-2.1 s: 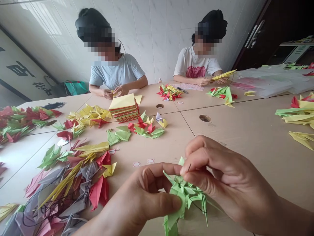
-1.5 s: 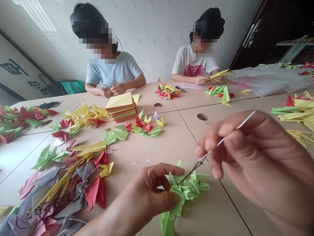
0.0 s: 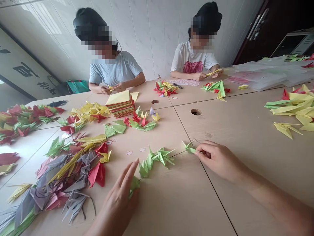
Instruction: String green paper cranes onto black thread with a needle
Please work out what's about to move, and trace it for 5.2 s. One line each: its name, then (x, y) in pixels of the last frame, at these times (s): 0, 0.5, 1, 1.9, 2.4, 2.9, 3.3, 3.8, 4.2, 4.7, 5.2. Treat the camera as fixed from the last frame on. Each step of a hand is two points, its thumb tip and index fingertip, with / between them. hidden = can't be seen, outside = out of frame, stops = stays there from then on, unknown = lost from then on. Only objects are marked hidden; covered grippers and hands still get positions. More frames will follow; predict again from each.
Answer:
string of green paper cranes on black thread: (156, 159) (159, 163) (161, 160) (155, 165) (163, 164) (168, 161) (169, 160) (173, 157) (179, 154) (199, 152) (189, 159)
long metal needle: (198, 141) (183, 150) (191, 140) (194, 140) (199, 139) (206, 138) (205, 138) (206, 136) (206, 136) (211, 131) (212, 139)
left hand: (132, 187)/(137, 161) (143, 175)/(144, 156) (148, 166)/(151, 166) (129, 193)/(130, 163) (119, 195)/(126, 176) (133, 189)/(135, 171) (146, 186)/(146, 172) (162, 190)/(162, 160) (179, 183)/(176, 154) (201, 185)/(200, 151) (209, 163)/(208, 155)
right hand: (198, 151)/(203, 160) (181, 167)/(182, 161) (193, 151)/(190, 155) (190, 157)/(192, 154) unknown

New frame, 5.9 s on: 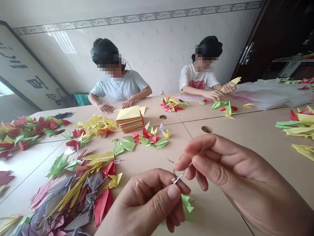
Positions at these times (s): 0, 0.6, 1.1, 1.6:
string of green paper cranes on black thread: (185, 203) (165, 196) (167, 195) (164, 197)
long metal needle: (183, 173) (180, 168) (185, 152) (193, 146)
left hand: (183, 186)/(187, 195) (166, 172)/(173, 177) (169, 174)/(172, 185) (166, 170)/(168, 176)
right hand: (195, 157)/(185, 151) (190, 168)/(188, 174) (203, 157)/(197, 159) (202, 160)/(202, 163)

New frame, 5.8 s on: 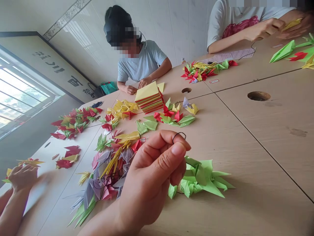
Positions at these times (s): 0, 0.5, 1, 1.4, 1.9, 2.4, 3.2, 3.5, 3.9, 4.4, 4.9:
string of green paper cranes on black thread: (199, 179) (197, 179) (189, 192) (171, 210) (174, 221) (217, 176) (206, 200) (203, 183) (202, 165) (205, 179) (204, 179)
left hand: (182, 143)/(186, 147) (183, 142)/(186, 146) (164, 139)/(167, 144) (161, 138)/(169, 151) (185, 170)/(207, 186) (198, 181)/(196, 150) (176, 158)/(179, 152) (186, 146)/(186, 139) (191, 144)/(188, 138) (196, 152)/(192, 153) (199, 157)/(191, 158)

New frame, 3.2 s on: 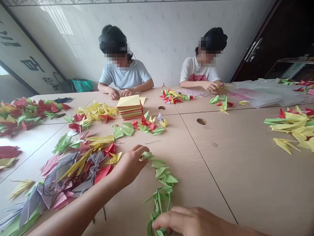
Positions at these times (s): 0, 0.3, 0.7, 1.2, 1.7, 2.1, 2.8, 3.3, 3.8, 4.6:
string of green paper cranes on black thread: (164, 187) (164, 176) (164, 162) (165, 172) stops
left hand: (147, 159)/(150, 155) (156, 149)/(157, 144) (159, 147)/(158, 143) (162, 153)/(159, 154) (163, 156)/(158, 157) (162, 152)/(160, 153) (161, 150)/(157, 152) (161, 151)/(162, 154) (163, 163)/(160, 156) (164, 155)/(161, 156)
right hand: outside/(153, 234) (169, 139)/(168, 144) (163, 143)/(164, 152) (162, 150)/(163, 155) (161, 154)/(169, 157) (163, 153)/(168, 159) (162, 156)/(169, 160) stops

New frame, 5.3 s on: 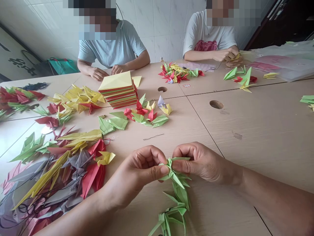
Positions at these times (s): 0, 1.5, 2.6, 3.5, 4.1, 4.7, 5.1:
string of green paper cranes on black thread: (179, 195) (178, 195) (178, 187) (177, 187) (177, 187) (178, 191) (178, 192)
left hand: (170, 166)/(166, 167) (174, 176)/(166, 168) (170, 162)/(166, 151) (175, 169)/(170, 155) (169, 159)/(164, 160) (173, 167)/(163, 165) (167, 160)/(160, 163)
right hand: (171, 167)/(178, 168) (173, 175)/(178, 171) (173, 145)/(171, 154) (170, 153)/(170, 156) (167, 159)/(174, 163) (167, 166)/(173, 168) (167, 165)/(173, 168)

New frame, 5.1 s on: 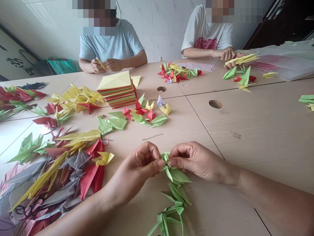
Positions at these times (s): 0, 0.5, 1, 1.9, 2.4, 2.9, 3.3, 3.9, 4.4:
string of green paper cranes on black thread: (177, 192) (176, 191) (175, 191) (175, 188) (175, 184) (174, 183) (175, 184) (169, 184) (168, 182)
left hand: (166, 160)/(159, 163) (165, 157)/(157, 160) (169, 165)/(159, 161) (152, 151)/(154, 148) (158, 161)/(159, 156) (149, 158)/(156, 141) (146, 152)/(148, 136) (153, 165)/(160, 165) (167, 168)/(167, 161)
right hand: (166, 165)/(172, 168) (165, 165)/(172, 166) (165, 170)/(174, 168) (168, 151)/(168, 158) (171, 145)/(172, 153) (171, 146)/(172, 154) (169, 153)/(172, 161) (176, 167)/(172, 160) (173, 151)/(171, 156)

